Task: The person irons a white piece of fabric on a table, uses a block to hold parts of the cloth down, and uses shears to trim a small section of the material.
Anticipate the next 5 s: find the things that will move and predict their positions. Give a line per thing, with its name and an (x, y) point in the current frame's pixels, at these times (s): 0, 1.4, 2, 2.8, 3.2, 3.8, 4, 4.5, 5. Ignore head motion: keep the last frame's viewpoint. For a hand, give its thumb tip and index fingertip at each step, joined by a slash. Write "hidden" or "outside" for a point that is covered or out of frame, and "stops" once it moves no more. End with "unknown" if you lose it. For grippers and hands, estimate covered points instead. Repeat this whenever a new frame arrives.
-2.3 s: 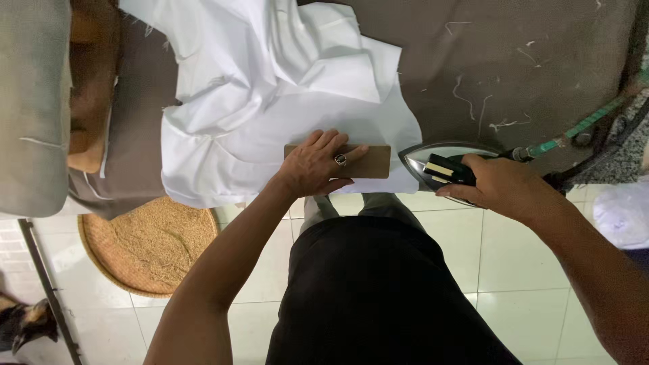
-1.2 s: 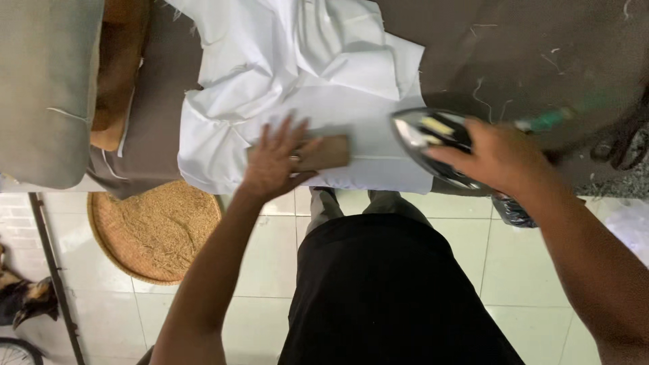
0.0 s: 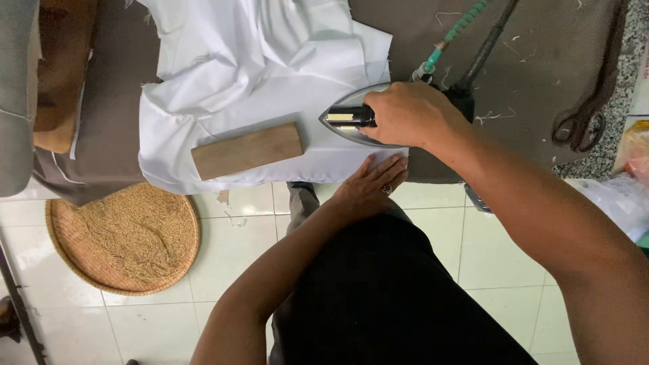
steam iron: (377, 116) (422, 159) (426, 162) (456, 165) (466, 171) (437, 175) (363, 147) (372, 127) (489, 18)
wooden block: (247, 151) (245, 152) (315, 152) (355, 148) (368, 149) (248, 164) (232, 157) (232, 154) (256, 119)
left hand: (398, 195)/(408, 172) (274, 166)/(270, 128) (339, 170)/(334, 145) (372, 169)/(387, 136) (386, 170)/(398, 135) (279, 174)/(269, 140) (263, 163)/(244, 128) (262, 159)/(244, 124) (299, 122)/(286, 91)
right hand: (365, 127)/(376, 110) (413, 175)/(411, 154) (419, 184)/(414, 159) (450, 189)/(437, 170) (460, 201)/(471, 184) (432, 181)/(444, 159) (356, 151)/(374, 152) (357, 126)/(375, 118) (501, 26)/(518, 24)

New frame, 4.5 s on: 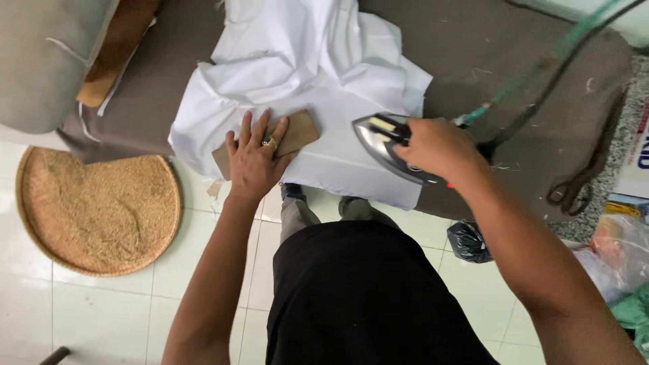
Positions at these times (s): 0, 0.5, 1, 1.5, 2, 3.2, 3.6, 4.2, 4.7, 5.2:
steam iron: (408, 149) (532, 83) (547, 93) (535, 89) (449, 143) (482, 146) (524, 128) (547, 92) (539, 96) (539, 96)
wooden block: (267, 144) (297, 118) (297, 118) (324, 142) (299, 136) (364, 150) (397, 155) (354, 123) (283, 96) (283, 96)
white fabric: (302, 93) (302, 93) (306, 93) (308, 89) (308, 89) (308, 89) (308, 89) (308, 89) (308, 89) (312, 82)
large dark shears: (588, 167) (588, 167) (588, 167) (588, 167) (588, 167) (588, 167) (583, 170) (576, 172) (572, 174) (548, 265)
left hand: (294, 155)/(288, 119) (335, 130)/(334, 99) (415, 149)/(418, 150) (341, 158)/(343, 124) (318, 154)/(319, 114) (379, 171)/(393, 140) (413, 175)/(432, 145) (384, 144)/(388, 110) (392, 157)/(415, 152) (419, 171)/(420, 172)
right hand: (395, 145)/(411, 142) (533, 91)/(548, 93) (542, 121)/(547, 111) (530, 110)/(537, 110) (432, 150)/(435, 136) (473, 142)/(489, 137) (505, 115)/(523, 118) (529, 137)/(549, 124) (583, 148)/(603, 148) (557, 246)/(526, 243)

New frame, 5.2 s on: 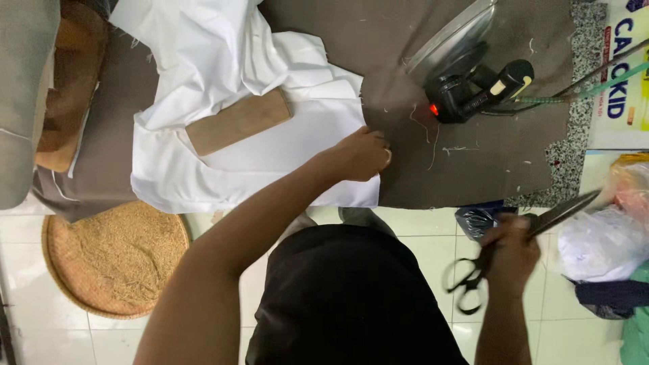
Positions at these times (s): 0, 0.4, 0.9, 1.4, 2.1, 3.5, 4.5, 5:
white fabric: (251, 106) (225, 116) (173, 120) (183, 113) (185, 121) (196, 121) (209, 116) (213, 115)
large dark shears: (517, 238) (351, 195) (262, 130) (299, 141) (322, 196) (334, 200) (328, 189) (338, 192)
left hand: (374, 167)/(376, 168) (303, 156)/(299, 154) (239, 182)/(243, 173) (244, 160)/(250, 152) (260, 163)/(264, 157) (277, 164)/(282, 160) (277, 155)/(280, 161) (300, 159)/(301, 157)
right hand: (525, 216)/(497, 218) (329, 182)/(332, 170) (274, 122)/(279, 118) (334, 102)/(314, 131) (302, 177)/(335, 190) (316, 177)/(344, 179) (309, 166)/(332, 165) (326, 176)/(344, 190)

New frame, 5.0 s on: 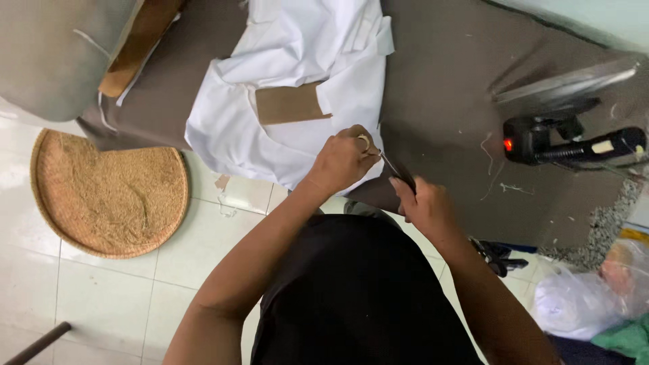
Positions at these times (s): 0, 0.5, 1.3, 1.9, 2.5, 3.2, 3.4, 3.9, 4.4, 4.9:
wooden block: (292, 103) (292, 103) (292, 103) (292, 103) (292, 103) (292, 103) (292, 103) (309, 100) (219, 79) (148, 85)
white fabric: (294, 86) (297, 86) (299, 86) (304, 91) (317, 94) (315, 95) (323, 95) (322, 101) (331, 102) (323, 98)
large dark shears: (431, 208) (435, 207) (576, 239) (584, 229) (595, 215) stops
left hand: (372, 158)/(373, 156) (383, 161)/(382, 162) (385, 161)/(393, 159) (400, 160)/(401, 163) (368, 143)/(379, 113) (380, 114)/(388, 115) (425, 90)/(441, 92) (312, 132)/(318, 97) (227, 103)/(202, 94) (282, 118)/(244, 72)
right hand: (393, 182)/(404, 200) (399, 181)/(417, 193) (590, 209)/(579, 222) (576, 211)/(566, 222) (424, 209)/(426, 209) (394, 227)/(394, 209) (389, 232)/(390, 214) (422, 136)/(422, 133) (430, 114)/(449, 94) (387, 147)/(390, 114)

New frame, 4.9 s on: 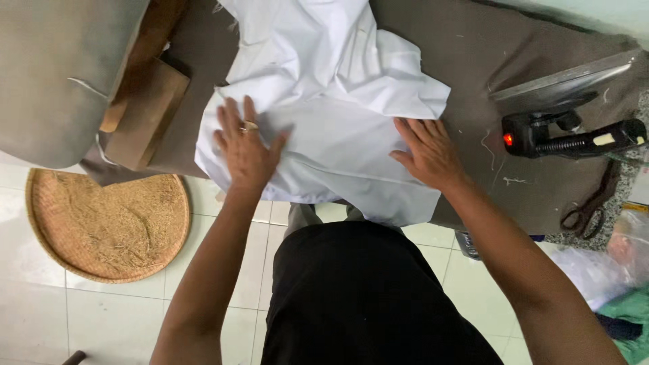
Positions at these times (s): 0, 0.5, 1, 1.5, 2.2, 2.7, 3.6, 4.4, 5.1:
steam iron: (563, 114) (563, 114) (563, 114) (563, 114) (563, 114) (556, 120) (485, 160) (470, 172) (418, 167)
white fabric: (324, 109) (321, 110) (309, 117) (309, 122) (312, 113) stops
left hand: (287, 135)/(246, 95) (229, 105)/(215, 68) (265, 175)/(259, 149) (427, 192)/(434, 170) (429, 196)/(437, 172) (429, 199)/(434, 170) (434, 193)/(429, 173) (331, 160)/(308, 131) (339, 169)/(340, 142)
right hand: (394, 153)/(394, 121) (415, 149)/(415, 130) (424, 205)/(426, 189) (454, 163)/(439, 159) (446, 173)/(446, 164) (554, 137)/(563, 138) (459, 158)/(491, 149) (444, 188)/(471, 175) (383, 186)/(415, 169)

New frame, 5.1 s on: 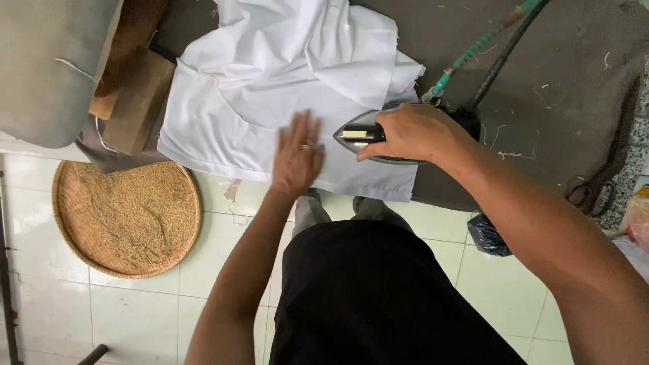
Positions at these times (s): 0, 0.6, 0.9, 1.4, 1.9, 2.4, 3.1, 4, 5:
steam iron: (393, 136) (383, 138) (394, 139) (398, 137) (420, 137) (440, 140) (486, 155) (503, 156) (453, 161)
wooden block: (139, 101) (139, 101) (139, 101) (147, 94) (129, 142) (320, 136) (374, 138) (359, 133) (326, 129)
left hand: (321, 146)/(320, 119) (316, 157)/(308, 127) (312, 156)/(300, 125) (145, 99)/(121, 106) (157, 148)/(107, 136) (328, 157)/(338, 124) (382, 161)/(397, 126) (367, 156)/(381, 118) (401, 126)/(422, 110)
right hand: (356, 156)/(390, 139) (349, 152)/(384, 141) (359, 153)/(394, 143) (373, 158)/(413, 146) (393, 155)/(423, 145) (409, 154)/(437, 142) (458, 144)/(486, 148) (497, 123)/(502, 160) (454, 130)/(465, 144)

